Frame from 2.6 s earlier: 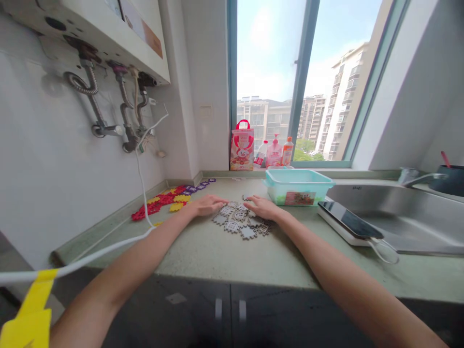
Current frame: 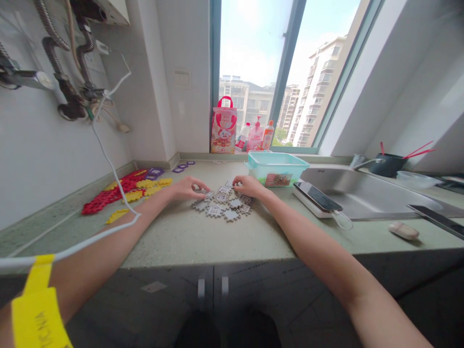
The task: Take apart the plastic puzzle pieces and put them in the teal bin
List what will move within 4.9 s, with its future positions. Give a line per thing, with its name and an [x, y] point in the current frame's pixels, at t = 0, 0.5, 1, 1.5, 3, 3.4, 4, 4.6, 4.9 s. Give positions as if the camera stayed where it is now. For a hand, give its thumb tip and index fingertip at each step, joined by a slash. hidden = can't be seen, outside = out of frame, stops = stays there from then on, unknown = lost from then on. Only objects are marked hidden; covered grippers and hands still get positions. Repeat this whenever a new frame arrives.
first stack of grey puzzle pieces: [210, 200] [201, 192] [201, 194] [208, 194] [208, 197] [208, 197] [207, 195] [207, 194] [235, 158]
left hand: [207, 197]/[210, 193] [203, 189]/[202, 186] [199, 194]/[203, 189] [196, 195]/[204, 191] [201, 187]/[200, 185] [198, 181]/[195, 187] [197, 180]/[197, 187] [197, 177]/[197, 186] [196, 176]/[196, 185]
right hand: [235, 188]/[233, 185] [227, 187]/[224, 182] [226, 188]/[221, 185] [219, 191]/[215, 187] [233, 187]/[230, 189] [232, 185]/[231, 179] [209, 201]/[205, 195] [208, 201]/[204, 192] [237, 166]/[236, 158]

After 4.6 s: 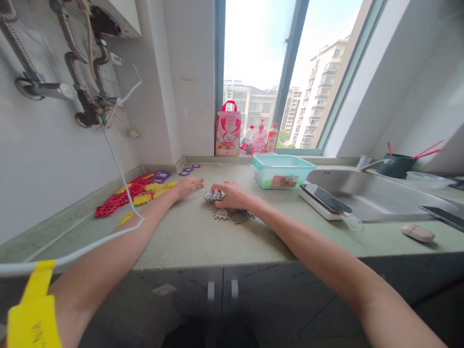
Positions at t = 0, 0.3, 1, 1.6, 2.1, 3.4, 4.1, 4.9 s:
first stack of grey puzzle pieces: [214, 196] [241, 160] [291, 158] [289, 161] hidden hidden hidden hidden
second stack of grey puzzle pieces: [234, 215] [234, 215] [234, 215] [234, 215] [234, 215] [234, 215] [240, 204] [233, 193]
left hand: [203, 179]/[203, 188] [202, 178]/[203, 188] [201, 178]/[202, 188] [202, 180]/[202, 188] [219, 192]/[223, 187] [219, 198]/[219, 191] [216, 202]/[217, 192] [221, 208]/[221, 193]
right hand: [215, 203]/[211, 194] [244, 168]/[243, 160] [287, 162]/[293, 160] [286, 161]/[290, 160] [258, 169]/[253, 167] [245, 196]/[240, 189] [244, 209]/[238, 202] [232, 196]/[233, 190]

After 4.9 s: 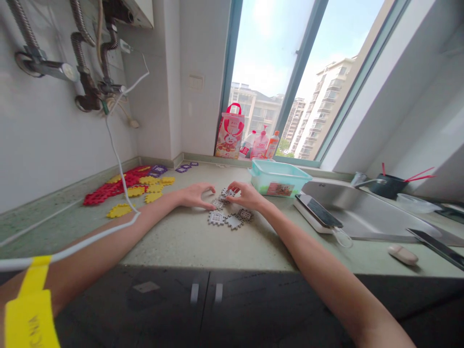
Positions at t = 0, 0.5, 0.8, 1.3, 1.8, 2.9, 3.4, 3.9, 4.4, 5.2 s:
second stack of grey puzzle pieces: [228, 196] [227, 198] [228, 188] [219, 202] [218, 213] [232, 209] [245, 208] [240, 184] [282, 166] [276, 168]
left hand: [215, 210]/[216, 194] [216, 203]/[216, 192] [215, 196]/[216, 192] [210, 186]/[213, 190] stops
right hand: [227, 199]/[228, 192] [229, 202]/[227, 194] [227, 194]/[228, 187] [219, 208]/[218, 199] [219, 224]/[214, 211] [238, 219]/[231, 206] [245, 219]/[245, 203] [240, 193]/[241, 181] [276, 169]/[285, 163] [273, 170]/[277, 167]

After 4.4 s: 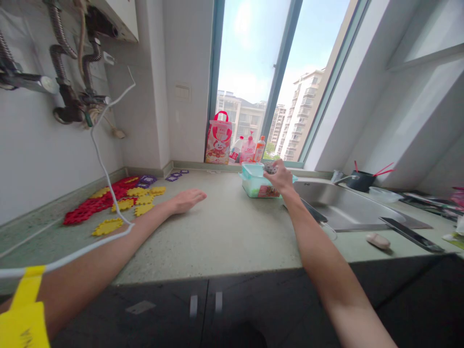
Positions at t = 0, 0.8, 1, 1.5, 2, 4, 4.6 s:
right hand: [265, 172]/[272, 166] [262, 173]/[265, 171] [263, 174]/[264, 173] [262, 171]/[266, 168] [258, 172]/[255, 170] [251, 175]/[252, 175] [250, 176]/[252, 175]

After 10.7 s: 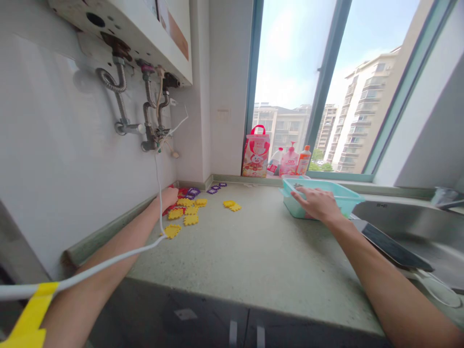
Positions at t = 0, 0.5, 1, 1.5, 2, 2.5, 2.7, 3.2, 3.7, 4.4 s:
yellow puzzle piece with picture center: hidden hidden [180, 190] [217, 217] [217, 217] [245, 220] [277, 227] stops
bunch of yellow puzzle pieces: [188, 215] [188, 215] [188, 215] [188, 215] [178, 223] [221, 227] [247, 232] [248, 228] [250, 234] [252, 236]
yellow toothed puzzle piece: [201, 203] [201, 203] [201, 203] [201, 203] [201, 203] [201, 203] [205, 203] hidden hidden [239, 213]
yellow toothed puzzle piece: [175, 214] [175, 214] [175, 214] [175, 214] [175, 214] [175, 214] [176, 222] [199, 227] [219, 232] [219, 232]
right hand: [293, 194]/[296, 191] [294, 195]/[297, 191] [295, 192]/[297, 189] [259, 210]/[256, 202] [162, 231]/[173, 203] [206, 232]/[212, 213] [232, 235]/[234, 215] [263, 212]/[267, 203] [257, 221]/[253, 213] [264, 208]/[260, 208]

